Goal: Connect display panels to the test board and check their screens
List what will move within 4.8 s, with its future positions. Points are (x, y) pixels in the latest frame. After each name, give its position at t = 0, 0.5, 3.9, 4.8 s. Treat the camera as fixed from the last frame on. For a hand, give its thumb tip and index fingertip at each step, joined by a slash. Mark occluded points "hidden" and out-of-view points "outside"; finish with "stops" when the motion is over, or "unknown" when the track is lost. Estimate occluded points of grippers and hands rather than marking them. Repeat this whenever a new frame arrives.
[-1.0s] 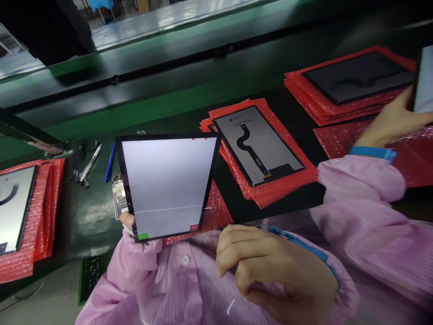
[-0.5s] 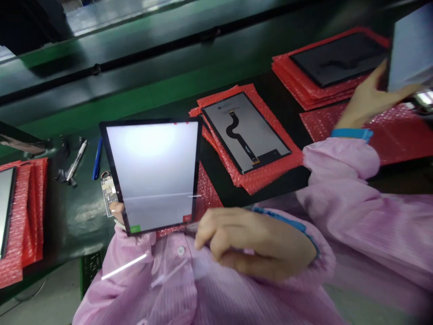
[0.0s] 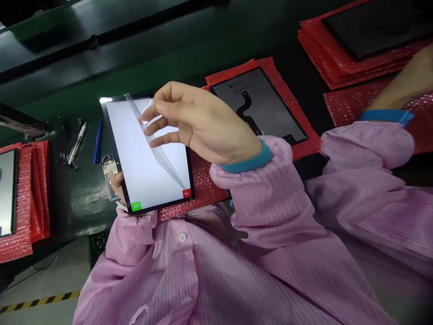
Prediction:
clear protective film: (156, 143) (136, 146) hidden hidden
left hand: (120, 170)/(134, 155) (123, 168)/(132, 155) (107, 170)/(126, 147) (145, 145)/(145, 136)
right hand: (148, 99)/(158, 112) (152, 81)/(153, 88) (121, 167)/(117, 104) (171, 110)/(160, 99)

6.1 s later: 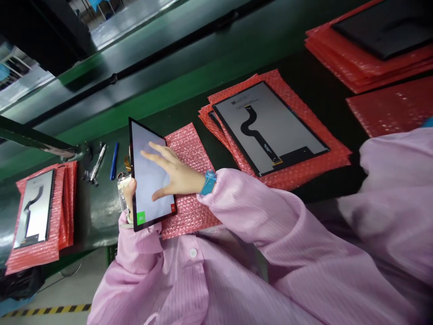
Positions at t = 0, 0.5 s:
right hand: (151, 201)/(140, 156) (162, 158)/(157, 138)

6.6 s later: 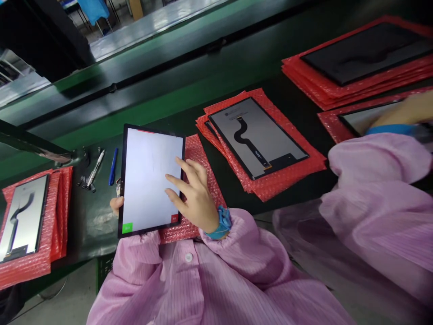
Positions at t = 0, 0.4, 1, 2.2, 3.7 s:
display panel with ribbon cable: (152, 181) (166, 182) (173, 185) (193, 177) (184, 181)
left hand: (120, 193)/(142, 168) (163, 186)/(161, 159) (146, 211)/(145, 203) (166, 219)/(166, 201) (150, 188)/(152, 191)
right hand: (171, 188)/(168, 176) (174, 136)/(174, 123) (168, 142)/(162, 136) (193, 140)/(192, 133) (155, 186)/(158, 190)

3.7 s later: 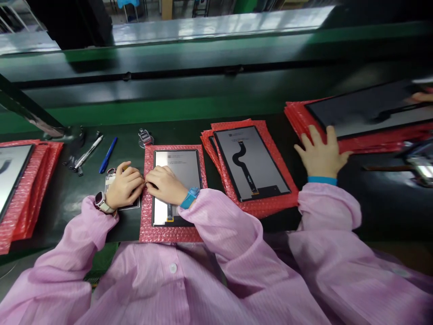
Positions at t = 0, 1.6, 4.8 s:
display panel with ribbon cable: (177, 185) (133, 195) (8, 169)
red bubble wrap sheet: (173, 199) (130, 198) (26, 160)
left hand: (142, 184)/(143, 187) (92, 205)/(94, 216) unknown
right hand: (147, 183)/(149, 188) (193, 155)/(186, 148) (144, 143)/(154, 125)

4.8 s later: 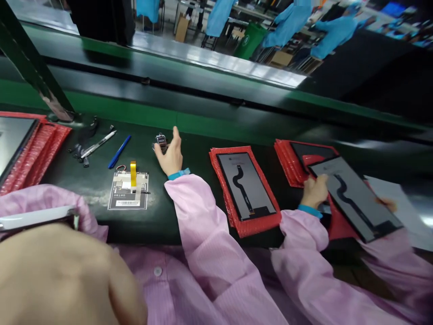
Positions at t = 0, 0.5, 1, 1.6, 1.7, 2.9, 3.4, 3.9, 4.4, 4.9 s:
display panel with ribbon cable: (246, 185) (246, 185) (248, 181) (220, 193) (204, 193) (184, 187) stops
red bubble wrap sheet: (248, 190) (248, 190) (252, 185) (220, 199) (205, 199) (184, 193) stops
blue pen: (120, 152) (120, 152) (120, 152) (120, 152) (120, 152) (164, 183) (217, 259) (250, 226) (203, 216) (225, 228)
right hand: (159, 144)/(172, 129) (214, 200)/(222, 189) (249, 220)/(241, 222) (223, 229)/(227, 222) (221, 228)/(228, 218) (209, 235)/(206, 222) (206, 246)/(198, 266) (208, 207)/(199, 200) (186, 209)/(187, 200) (318, 240)/(309, 236)

